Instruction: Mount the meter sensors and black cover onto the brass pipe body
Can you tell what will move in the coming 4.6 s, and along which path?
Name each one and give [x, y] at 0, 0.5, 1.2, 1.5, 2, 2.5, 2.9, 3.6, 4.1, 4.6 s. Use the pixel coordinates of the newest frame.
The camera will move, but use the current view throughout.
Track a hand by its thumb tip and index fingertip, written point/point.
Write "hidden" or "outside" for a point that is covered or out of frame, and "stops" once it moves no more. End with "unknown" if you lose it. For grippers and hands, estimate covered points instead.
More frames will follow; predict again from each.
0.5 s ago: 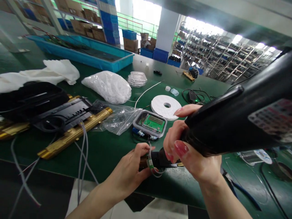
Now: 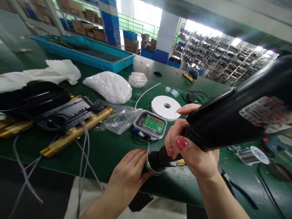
black electric screwdriver: [233, 116] [231, 112] [213, 91] [217, 91] [240, 97] [220, 87] [242, 96] [276, 119] [258, 116] [255, 109]
black plastic cover: [160, 161] [164, 159] [164, 160] [166, 159] [162, 159] [156, 159] [167, 159] stops
left hand: [151, 166]/[152, 155] [151, 163]/[157, 153] [150, 161]/[158, 151] [153, 165]/[158, 154] [154, 161]/[159, 156] [153, 163]/[157, 157] [154, 163]/[159, 156] [156, 162]/[158, 153] stops
right hand: [172, 138]/[179, 115] [170, 137]/[182, 112] [153, 132]/[163, 117] [162, 132]/[164, 109] [167, 138]/[174, 136] [160, 130]/[165, 126] [191, 121]/[186, 101] [212, 128]/[219, 112] [202, 125]/[213, 118] [197, 125]/[207, 123]

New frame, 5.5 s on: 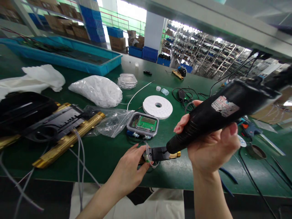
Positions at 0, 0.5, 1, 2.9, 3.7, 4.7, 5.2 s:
black electric screwdriver: [217, 113] [216, 110] [222, 113] [214, 116] [218, 111] [187, 130] [185, 127]
black plastic cover: [158, 154] [158, 154] [158, 154] [151, 157] [152, 157] [157, 154] [156, 150]
left hand: [149, 160]/[152, 152] [149, 160]/[151, 151] [150, 160]/[152, 153] [151, 165]/[151, 154] [152, 164]/[152, 153] [149, 163]/[153, 151] [151, 157]/[152, 145]
right hand: [235, 124]/[194, 105] [187, 115]/[187, 108] [184, 117]/[190, 117] [165, 125]/[170, 118] [169, 120]/[176, 111] [178, 122]/[179, 116] [166, 154]/[161, 146]

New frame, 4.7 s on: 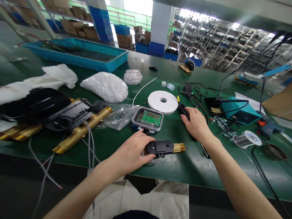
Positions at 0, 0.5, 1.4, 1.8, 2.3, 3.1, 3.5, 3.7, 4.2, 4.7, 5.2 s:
black plastic cover: [160, 147] [159, 143] [160, 141] [160, 140] [159, 142] [159, 142] [158, 140] [157, 141] [160, 145] [163, 149] [161, 149]
brass pipe body: [163, 149] [159, 149] [159, 153] [158, 151] [160, 152] [160, 153] [157, 154] [156, 154] [162, 155] stops
left hand: [151, 155]/[155, 144] [153, 149]/[155, 138] [152, 137]/[154, 134] [152, 139]/[154, 134] [145, 147]/[146, 139] [151, 144]/[153, 140] [151, 145]/[155, 139] [151, 145]/[155, 139] [149, 148]/[152, 144] [150, 154]/[155, 148] [150, 160]/[156, 151]
right hand: [183, 117]/[184, 110] [168, 147]/[164, 140] [168, 135]/[172, 144] [168, 134]/[173, 144] [169, 137]/[173, 145] [170, 140]/[168, 142] [160, 145]/[160, 138] [160, 145]/[160, 138] [170, 153]/[167, 142] [170, 157]/[168, 145] [171, 159]/[166, 149]

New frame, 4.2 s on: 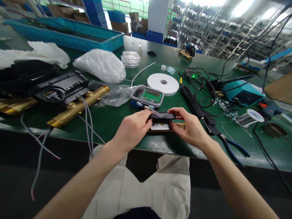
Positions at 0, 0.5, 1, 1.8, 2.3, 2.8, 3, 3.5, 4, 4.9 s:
black plastic cover: [161, 116] [164, 119] [162, 120] [162, 122] [160, 119] [161, 124] [161, 124] [162, 122] stops
left hand: [150, 119]/[153, 116] [150, 124]/[156, 118] [151, 131]/[157, 121] [149, 128]/[154, 119] [149, 121]/[154, 110] [153, 131]/[156, 120] [154, 130]/[157, 120] [155, 127]/[159, 115] [153, 126]/[160, 116] [159, 124]/[161, 117]
right hand: [171, 124]/[168, 113] [172, 127]/[169, 117] [173, 129]/[168, 121] [168, 130]/[164, 119] [169, 132]/[165, 118] [171, 132]/[167, 121] [172, 132]/[167, 121] [171, 131]/[167, 118] stops

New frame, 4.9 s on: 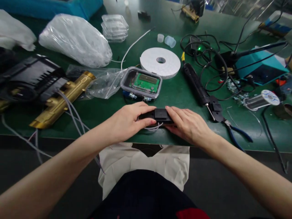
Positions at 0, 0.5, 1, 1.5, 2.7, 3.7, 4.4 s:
black plastic cover: [161, 114] [161, 123] [158, 121] [159, 120] stops
brass pipe body: [161, 122] [161, 122] [161, 122] [161, 122] [163, 121] [168, 121] [167, 121]
left hand: [155, 119]/[158, 110] [155, 129]/[157, 115] [149, 127]/[156, 114] [152, 128]/[155, 111] [153, 128]/[156, 113] [158, 123]/[157, 111] [157, 125]/[156, 113]
right hand: [167, 124]/[166, 109] [168, 134]/[167, 113] [166, 129]/[163, 115] [169, 116]/[163, 109] [175, 111]/[176, 115] [178, 126]/[172, 115] [180, 121]/[174, 113]

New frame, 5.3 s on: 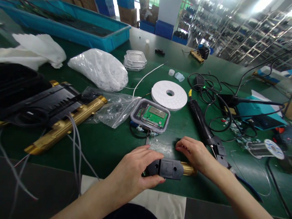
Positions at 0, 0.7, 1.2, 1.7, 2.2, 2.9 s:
brass pipe body: [170, 170] [169, 171] [170, 170] [169, 171] [170, 171] [165, 175]
small silver screw: [156, 140] [156, 140] [156, 140] [156, 140] [174, 134] [160, 158]
left hand: [158, 178]/[164, 160] [160, 176]/[162, 162] [160, 175]/[163, 161] [160, 178]/[162, 162] [159, 178]/[162, 161] [161, 179]/[160, 167]
right hand: [178, 147]/[178, 150] [174, 168]/[175, 173] [177, 153]/[175, 154] [158, 143]/[157, 143] [180, 139]/[174, 133] [164, 162]/[162, 162]

